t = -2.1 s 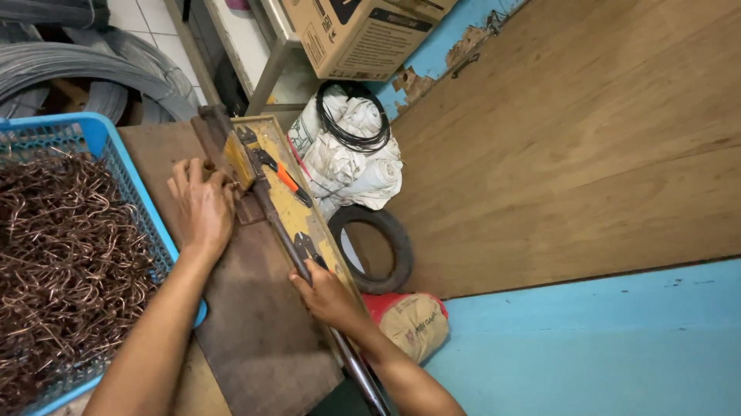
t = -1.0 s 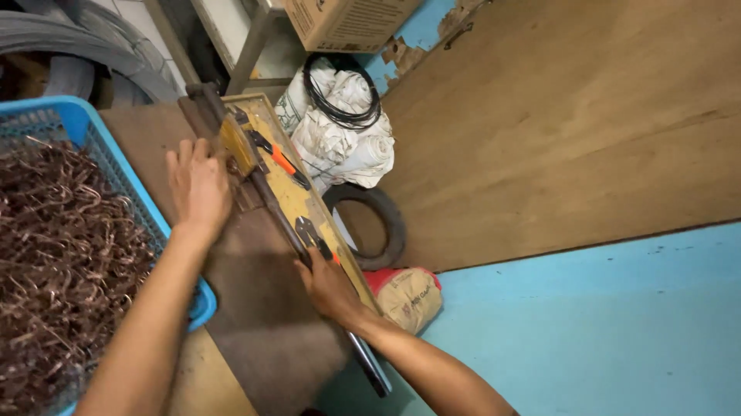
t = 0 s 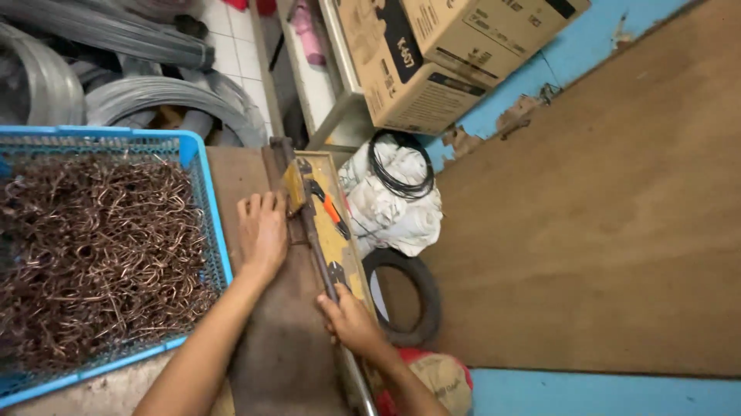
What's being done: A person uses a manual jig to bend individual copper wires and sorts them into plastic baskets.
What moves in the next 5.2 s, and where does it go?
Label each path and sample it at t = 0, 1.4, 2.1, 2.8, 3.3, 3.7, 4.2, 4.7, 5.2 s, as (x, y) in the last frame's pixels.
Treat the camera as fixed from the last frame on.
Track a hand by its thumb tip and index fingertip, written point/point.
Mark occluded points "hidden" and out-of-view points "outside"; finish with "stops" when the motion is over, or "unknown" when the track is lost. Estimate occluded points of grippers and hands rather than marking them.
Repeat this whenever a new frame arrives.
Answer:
long metal jig lever: (326, 281) (325, 282) (322, 304) stops
left hand: (280, 211)/(278, 192) (73, 379)/(51, 377) outside outside outside outside outside outside outside
right hand: (324, 300)/(326, 306) (319, 296)/(342, 269) outside outside outside outside outside outside outside

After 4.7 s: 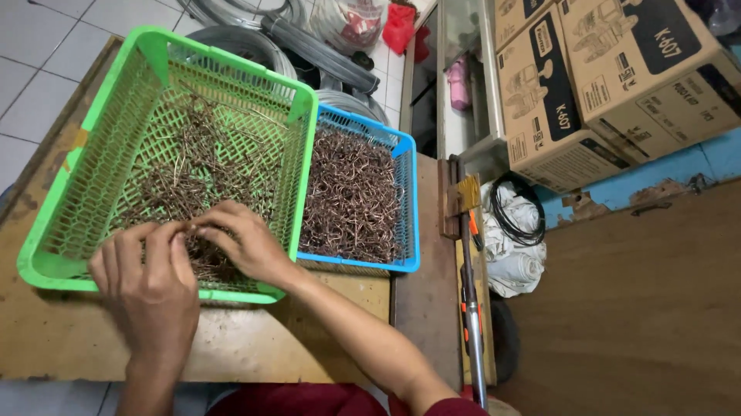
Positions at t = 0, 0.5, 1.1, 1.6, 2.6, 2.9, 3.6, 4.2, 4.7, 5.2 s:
long metal jig lever: (469, 281) (469, 281) (469, 281) (462, 278) (516, 271) (513, 270) (483, 268) (465, 266) (463, 261) (460, 273)
short copper wire: (190, 228) (271, 222) (398, 231) (442, 215) (449, 213) (447, 207) (450, 200) stops
left hand: (176, 241)/(173, 227) (253, 233)/(254, 222) (388, 235)/(386, 229) (441, 216)/(437, 211) (440, 213)/(438, 211) (442, 207)/(438, 206) (446, 198)/(446, 195) stops
right hand: (204, 233)/(195, 227) (288, 224)/(283, 220) (408, 240)/(406, 230) (453, 303)/(449, 302) (505, 298)/(500, 290) (501, 298)/(497, 293) (470, 299)/(467, 299) (455, 296)/(461, 295) (452, 299)/(464, 297) (448, 305)/(456, 304)

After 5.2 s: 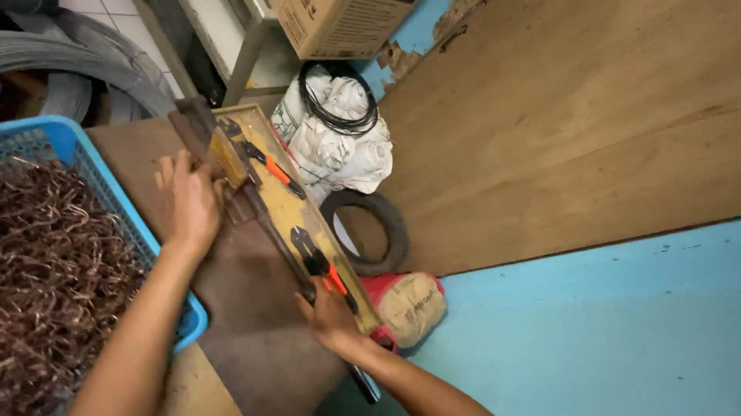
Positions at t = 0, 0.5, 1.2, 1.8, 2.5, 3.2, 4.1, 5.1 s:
long metal jig lever: (289, 259) (334, 288) (316, 298) (307, 301) (283, 328) stops
short copper wire: (225, 181) (240, 221) hidden hidden hidden hidden hidden hidden
left hand: (219, 184)/(212, 175) (223, 229)/(223, 219) (123, 366)/(107, 371) outside outside outside outside outside
right hand: (300, 298)/(312, 283) (323, 315)/(337, 312) (318, 326)/(320, 315) (307, 320)/(318, 278) outside outside outside outside

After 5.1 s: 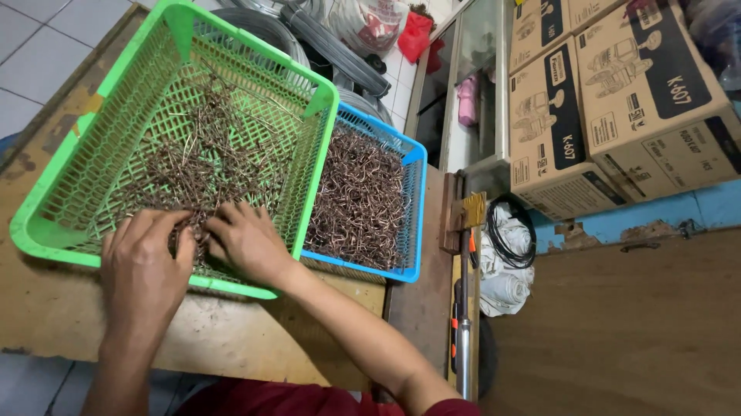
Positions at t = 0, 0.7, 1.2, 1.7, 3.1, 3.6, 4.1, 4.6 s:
long metal jig lever: (464, 289) (464, 289) (464, 289) (464, 289) (448, 295) (493, 298) (490, 292) (461, 297)
short copper wire: hidden hidden (226, 205) (270, 224) (458, 231) (461, 227) (453, 220) (450, 218)
left hand: (184, 236)/(182, 216) (198, 231)/(195, 207) (211, 228)/(208, 197) (252, 234)/(254, 226) (446, 230)/(439, 225) (451, 224)/(450, 221) (448, 220)/(446, 218) (445, 219)/(443, 217)
right hand: (206, 243)/(211, 225) (249, 210)/(246, 202) (245, 213)/(238, 201) (283, 230)/(280, 216) (445, 307)/(441, 310) (494, 303)/(487, 304) (491, 306)/(485, 307) (460, 312)/(459, 315)

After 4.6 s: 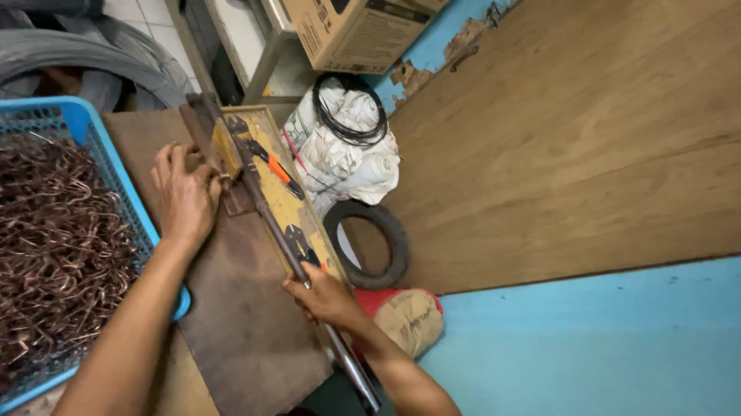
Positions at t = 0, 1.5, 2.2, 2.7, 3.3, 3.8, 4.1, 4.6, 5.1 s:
long metal jig lever: (292, 259) (276, 245) (282, 248) (275, 247) (278, 259) (311, 264) (302, 280) (296, 279) (297, 274)
short copper wire: (225, 176) (221, 171) (229, 173) (226, 172) (225, 178) (243, 213) (207, 245) hidden hidden
left hand: (219, 181)/(214, 180) (214, 173)/(215, 161) (228, 177)/(221, 178) (226, 177)/(219, 179) (222, 181)/(216, 182) (230, 217)/(226, 217) (198, 261)/(193, 262) (73, 339)/(22, 330) outside
right hand: (290, 285)/(292, 286) (281, 276)/(287, 278) (286, 280)/(297, 278) (288, 285)/(287, 267) (276, 281)/(286, 295) (302, 296)/(315, 299) (297, 312)/(312, 314) (292, 313)/(308, 306) (177, 366)/(155, 327)

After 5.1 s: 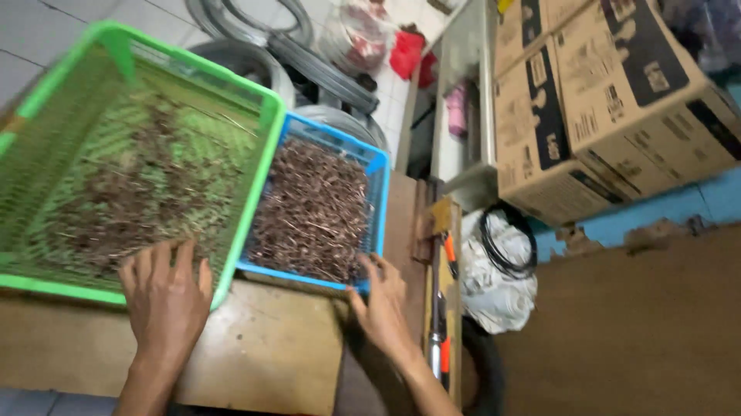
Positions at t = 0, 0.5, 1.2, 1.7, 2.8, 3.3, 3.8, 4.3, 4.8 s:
long metal jig lever: (434, 300) (434, 300) (434, 300) (434, 300) (434, 300) (439, 304) (472, 299) (461, 292) (447, 289)
short copper wire: hidden hidden hidden (178, 240) (382, 244) (412, 233) (421, 234) (411, 222) (422, 220)
left hand: (202, 265)/(187, 241) (153, 272)/(147, 251) (160, 267)/(155, 247) (167, 255)/(150, 230) (362, 249)/(359, 248) (409, 232)/(399, 227) (414, 229)/(408, 227) (408, 223)/(403, 223) (420, 217)/(418, 213)
right hand: (350, 292)/(361, 257) (218, 245)/(209, 232) (207, 242)/(194, 233) (192, 247)/(194, 230) (416, 300)/(431, 284) (430, 326)/(431, 324) (460, 313)/(461, 322) (451, 313)/(452, 316) (439, 313)/(437, 320)

